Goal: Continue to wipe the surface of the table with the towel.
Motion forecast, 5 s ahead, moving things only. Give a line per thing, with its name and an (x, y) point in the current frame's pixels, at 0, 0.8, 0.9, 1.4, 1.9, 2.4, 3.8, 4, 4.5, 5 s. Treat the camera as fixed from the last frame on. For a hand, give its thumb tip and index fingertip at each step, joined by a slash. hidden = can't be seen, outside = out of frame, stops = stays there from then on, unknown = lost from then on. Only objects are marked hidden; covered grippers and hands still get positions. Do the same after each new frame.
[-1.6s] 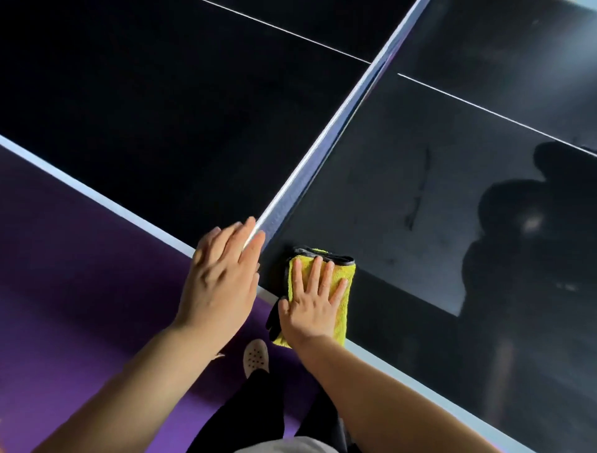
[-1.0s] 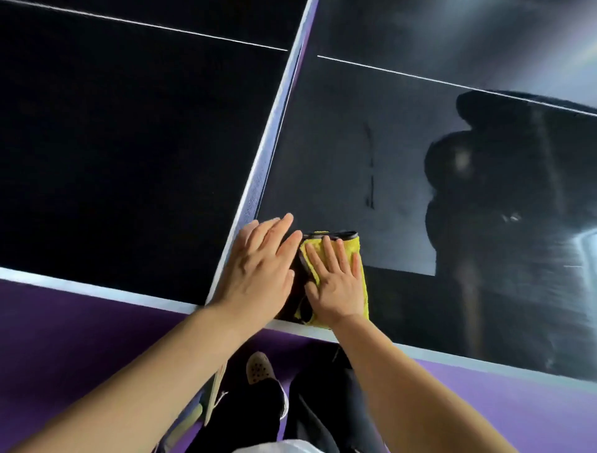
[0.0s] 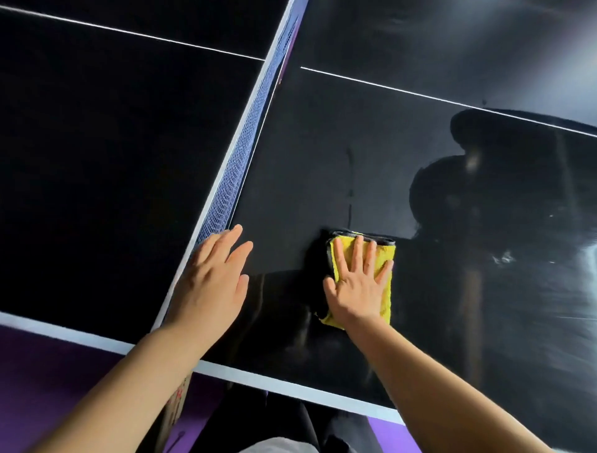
yellow towel with gray trim: (359, 278) (303, 251) (343, 242) (441, 217) (283, 232) (303, 205) (276, 180) (282, 176) (429, 146) (393, 147)
left hand: (238, 279)/(242, 246) (246, 259)/(249, 227) (272, 256)/(275, 223) (310, 244)/(315, 217) (245, 250)/(245, 220) (268, 230)/(268, 201) (244, 178)/(250, 154) (256, 175)/(258, 152) (329, 173)/(334, 151) (311, 175)/(314, 153)
right hand: (329, 274)/(340, 236) (281, 257)/(275, 222) (321, 244)/(320, 211) (416, 214)/(428, 183) (252, 240)/(248, 204) (280, 210)/(273, 181) (240, 190)/(237, 154) (256, 182)/(250, 151) (416, 144)/(420, 120) (374, 144)/(379, 117)

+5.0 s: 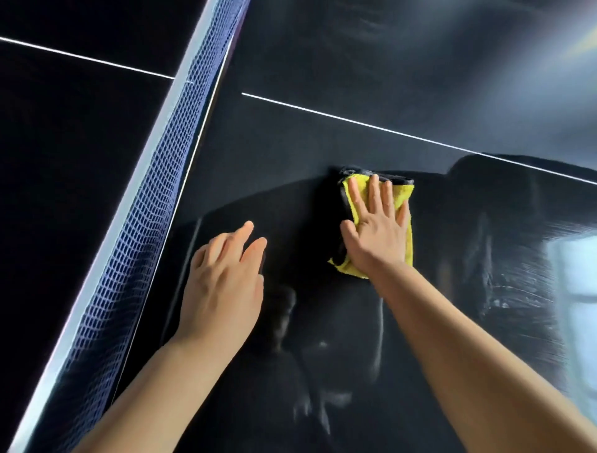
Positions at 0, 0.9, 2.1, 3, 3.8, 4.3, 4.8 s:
yellow towel with gray trim: (374, 223) (250, 133) (506, 221) outside outside outside outside
left hand: (250, 286)/(255, 249) (227, 222)/(226, 185) (415, 271)/(430, 237) outside outside outside outside
right hand: (347, 219)/(354, 177) (222, 134)/(218, 98) (490, 212)/(509, 184) outside/(524, 451) outside outside outside

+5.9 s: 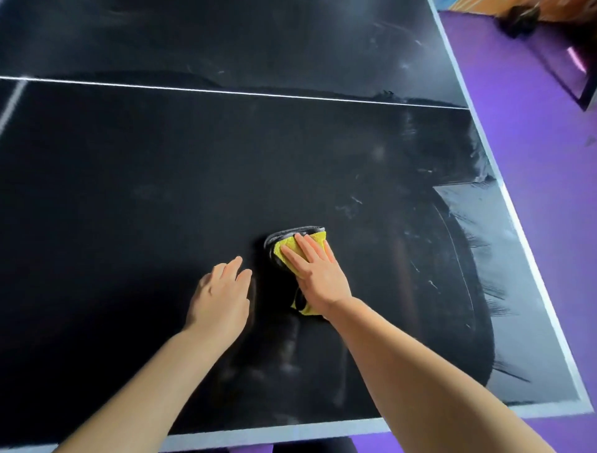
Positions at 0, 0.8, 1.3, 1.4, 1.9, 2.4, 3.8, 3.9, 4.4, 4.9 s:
yellow towel with gray trim: (301, 266) (376, 159) (402, 262) (411, 291) (438, 323) (461, 190) (567, 363) (558, 341) (501, 250) (486, 388)
left hand: (250, 288)/(253, 257) (326, 251)/(325, 224) (336, 304)/(339, 275) (340, 326)/(344, 295) (370, 341)/(377, 310) (425, 270)/(423, 240) (522, 448)/(517, 412) (520, 439)/(515, 404) (483, 399)/(469, 369) outside/(491, 426)
right hand: (303, 270)/(286, 244) (355, 157)/(374, 135) (378, 259)/(401, 231) (385, 290)/(405, 258) (419, 327)/(419, 294) (443, 186)/(452, 162) (548, 364)/(559, 331) (539, 339)/(548, 306) (486, 255)/(479, 227) (488, 406)/(465, 386)

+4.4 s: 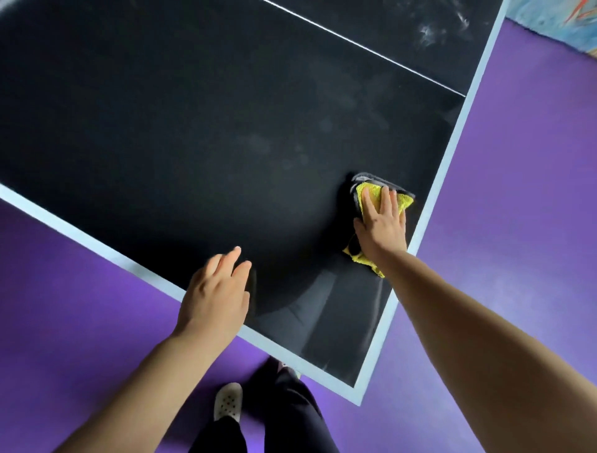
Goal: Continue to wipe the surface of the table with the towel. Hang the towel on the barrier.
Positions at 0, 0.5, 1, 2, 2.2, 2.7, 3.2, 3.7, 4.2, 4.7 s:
yellow towel with gray trim: (378, 221) (258, 319) (413, 425) outside outside outside outside outside outside outside
left hand: (233, 313)/(238, 280) (203, 358)/(205, 322) (284, 403)/(293, 353) outside outside outside outside outside outside outside
right hand: (358, 217)/(368, 187) (248, 336)/(236, 303) (410, 402)/(397, 378) outside outside outside outside outside outside outside

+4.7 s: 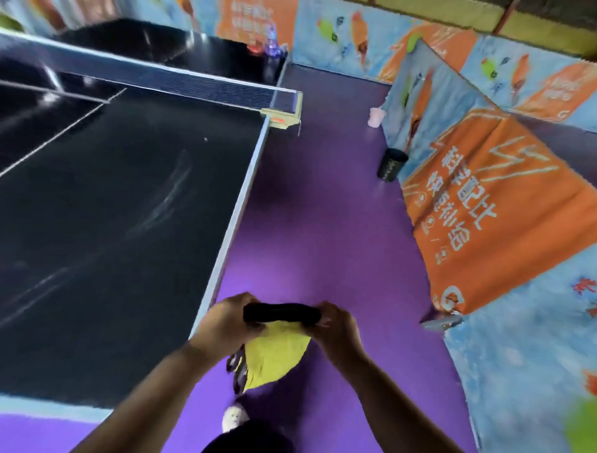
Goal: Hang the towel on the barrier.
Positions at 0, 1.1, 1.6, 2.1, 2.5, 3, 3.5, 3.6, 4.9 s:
yellow towel with gray trim: (275, 344) (123, 260) (166, 273) (162, 279) (147, 354) (82, 363) outside outside (10, 281)
left hand: (262, 327)/(260, 314) (127, 272)/(117, 264) (181, 277)/(174, 277) (182, 333)/(176, 330) (175, 403)/(165, 401) (120, 409)/(102, 417) (10, 328)/outside (4, 323)/outside (23, 325)/outside
right hand: (299, 329)/(307, 323) (142, 245)/(140, 248) (156, 247)/(152, 261) (163, 302)/(131, 307) (170, 379)/(126, 415) (102, 389)/(54, 427) outside outside (5, 315)/outside

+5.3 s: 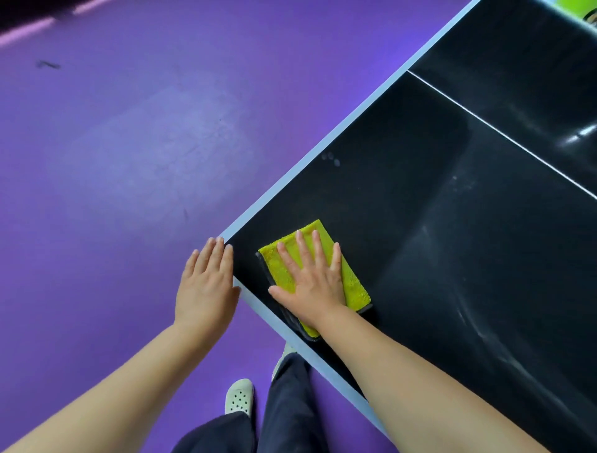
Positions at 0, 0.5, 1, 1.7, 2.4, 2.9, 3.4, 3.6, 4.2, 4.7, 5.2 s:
yellow towel with gray trim: (313, 278) (342, 281) (428, 162) (481, 133) (429, 230) (360, 343) (387, 389) (419, 341) (488, 209) (510, 161) (519, 198)
left hand: (232, 289)/(223, 248) (287, 285)/(284, 240) (408, 210)/(399, 159) (401, 211)/(397, 163) (378, 240)/(379, 199) (289, 349)/(292, 309) (317, 377)/(323, 337) (336, 362)/(348, 322) (477, 256)/(469, 207) (464, 245)/(463, 201) (475, 255)/(459, 212)
right hand: (273, 284)/(281, 239) (314, 286)/(302, 246) (404, 158)/(406, 130) (462, 125)/(468, 103) (399, 229)/(402, 195) (324, 348)/(321, 303) (357, 394)/(345, 342) (391, 340)/(384, 294) (465, 202)/(471, 174) (492, 155)/(495, 132) (497, 192)/(502, 165)

